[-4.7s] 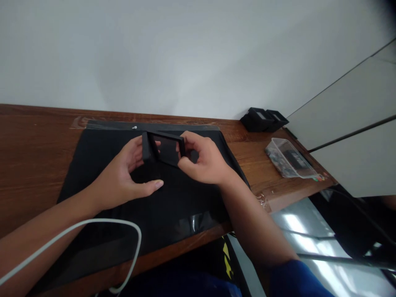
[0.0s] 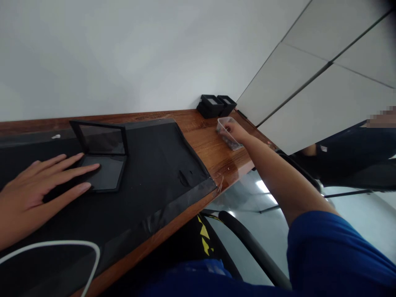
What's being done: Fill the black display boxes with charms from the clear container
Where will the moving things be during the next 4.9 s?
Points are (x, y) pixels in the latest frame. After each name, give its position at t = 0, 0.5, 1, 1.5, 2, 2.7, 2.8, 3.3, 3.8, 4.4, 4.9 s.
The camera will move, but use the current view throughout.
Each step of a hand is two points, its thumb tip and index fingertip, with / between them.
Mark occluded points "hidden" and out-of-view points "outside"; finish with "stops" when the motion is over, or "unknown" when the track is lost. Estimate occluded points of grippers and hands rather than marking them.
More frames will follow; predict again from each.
dark blue charm: hidden hidden (224, 114) (174, 129) outside (68, 175) (70, 174) (66, 173) stops
silvery gray charm: hidden hidden hidden hidden (86, 175) (110, 176) (112, 177) (114, 176) (114, 176) (112, 176) (99, 177)
right hand: (220, 133)/(222, 133) (224, 134)/(225, 134) (222, 115)/(232, 115) (107, 170)/(123, 158) (78, 179)/(96, 167) (100, 181)/(109, 173) (104, 179)/(110, 173) (129, 162)/(123, 167) (139, 162)/(138, 169) (123, 175)/(117, 173) (107, 176)/(103, 177)

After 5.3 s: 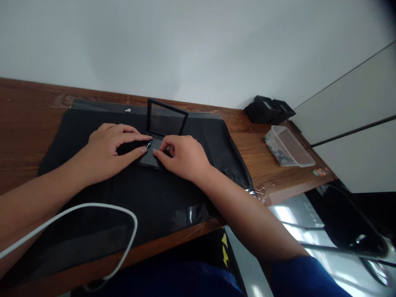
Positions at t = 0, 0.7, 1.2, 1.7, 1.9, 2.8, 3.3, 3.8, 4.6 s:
silvery gray charm: (156, 153) (157, 146) (157, 145) (157, 150) stops
small translucent charm: hidden hidden hidden (178, 153) (177, 153) hidden hidden (160, 150) (165, 151)
left hand: (146, 147)/(150, 140) (148, 149)/(151, 140) (151, 149)/(152, 140) (149, 146)/(152, 134) (147, 145)/(150, 128) (148, 149)/(147, 133) (149, 153)/(147, 140) (150, 153)/(150, 142) (150, 154)/(148, 145)
right hand: (154, 153)/(160, 154) (165, 142)/(156, 136) (170, 147)/(160, 144) (183, 150)/(180, 146) (179, 158)/(177, 151) (181, 152)/(181, 153) (187, 149)/(184, 149) (166, 149)/(159, 150) (170, 151)/(167, 145)

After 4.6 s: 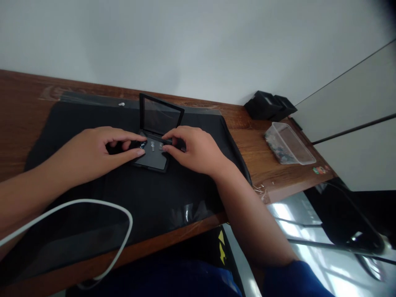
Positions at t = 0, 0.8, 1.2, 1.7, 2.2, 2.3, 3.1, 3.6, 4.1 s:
left hand: (146, 150)/(144, 141) (146, 151)/(147, 141) (145, 150)/(146, 141) (145, 151)/(147, 141) (145, 147)/(144, 141) (145, 145)/(144, 140) (137, 135)/(136, 128) (135, 133)/(136, 132) (140, 138)/(139, 135)
right hand: (167, 147)/(164, 141) (161, 152)/(164, 148) (168, 140)/(167, 151) (159, 148)/(163, 149) (160, 144)/(161, 149) (169, 144)/(166, 148) (186, 150)/(183, 149) (170, 138)/(160, 144) (164, 141)/(155, 137)

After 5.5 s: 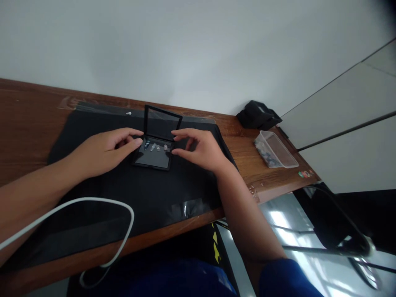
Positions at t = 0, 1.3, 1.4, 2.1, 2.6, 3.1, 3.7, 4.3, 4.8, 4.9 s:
shiny silver charm: hidden hidden hidden (287, 152) (302, 139) (172, 147) (171, 148) (174, 145) (163, 146) (163, 146)
left hand: (142, 140)/(142, 136) (150, 155)/(136, 122) (149, 154)/(135, 122) (150, 157)/(139, 126) (150, 156)/(141, 130) (150, 156)/(142, 132) (150, 158)/(144, 137) (152, 157)/(145, 137) (152, 157)/(141, 130) (151, 155)/(141, 129)
right hand: (173, 151)/(169, 133) (275, 145)/(278, 139) (278, 150)/(281, 149) (287, 152)/(291, 152) (300, 141)/(302, 139) (177, 144)/(169, 144) (169, 148)/(171, 143) (175, 146)/(172, 142) (171, 150)/(172, 147) (170, 146)/(173, 143)

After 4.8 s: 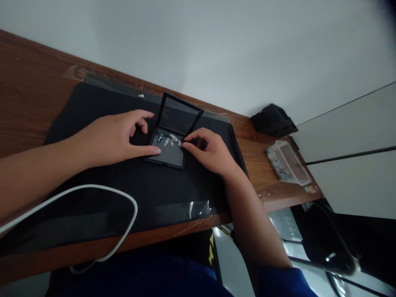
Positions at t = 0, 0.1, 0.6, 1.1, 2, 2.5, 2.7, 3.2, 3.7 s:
shiny silver charm: (174, 138) (174, 138) (171, 135) (172, 139) (170, 138) (173, 140) (174, 140) (176, 142) (175, 146)
left hand: (161, 149)/(152, 117) (161, 147)/(152, 115) (159, 148)/(152, 121) (160, 148)/(153, 122) (163, 149)/(151, 120) (164, 148)/(155, 121) (163, 148)/(156, 121) (162, 145)/(151, 118) (160, 139)/(151, 117)
right hand: (183, 144)/(183, 142) (182, 140)/(184, 137) (174, 138)/(170, 135) (182, 138)/(170, 136) (176, 140)/(172, 138) (177, 143)/(164, 140) (179, 143)/(167, 141) (178, 144)/(174, 137) (184, 146)/(178, 135)

